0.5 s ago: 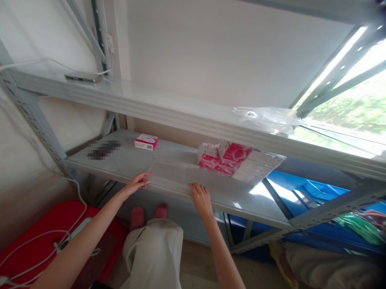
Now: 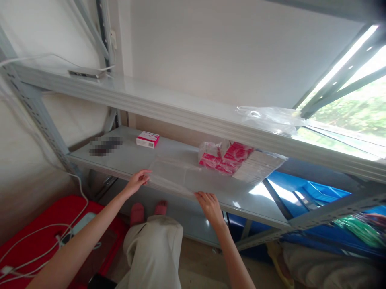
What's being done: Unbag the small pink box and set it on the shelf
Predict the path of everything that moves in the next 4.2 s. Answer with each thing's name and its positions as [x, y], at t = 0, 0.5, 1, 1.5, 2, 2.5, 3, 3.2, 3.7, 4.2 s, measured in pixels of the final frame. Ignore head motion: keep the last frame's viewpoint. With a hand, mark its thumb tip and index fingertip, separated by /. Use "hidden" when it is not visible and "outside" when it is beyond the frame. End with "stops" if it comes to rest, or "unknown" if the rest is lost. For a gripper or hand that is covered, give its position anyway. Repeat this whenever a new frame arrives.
clear plastic bag: [174, 177] [174, 178] [171, 176] [171, 171] [158, 171] [140, 163] [144, 165] [143, 166] [135, 163] [136, 163]
left hand: [150, 177]/[151, 172] [148, 180]/[150, 178] [147, 184]/[149, 182] [160, 181]/[163, 172] [142, 177]/[145, 167] [139, 179]/[144, 167] [133, 179]/[139, 171] [113, 175]/[119, 172] [101, 171]/[111, 166] [107, 173]/[118, 166]
right hand: [202, 198]/[194, 193] [205, 197]/[198, 191] [183, 171]/[181, 162] [180, 165]/[181, 158] [194, 169]/[194, 164] [190, 172]/[189, 168] [169, 160]/[170, 149] [167, 156]/[164, 155] [162, 157]/[161, 154] [165, 154]/[165, 150]

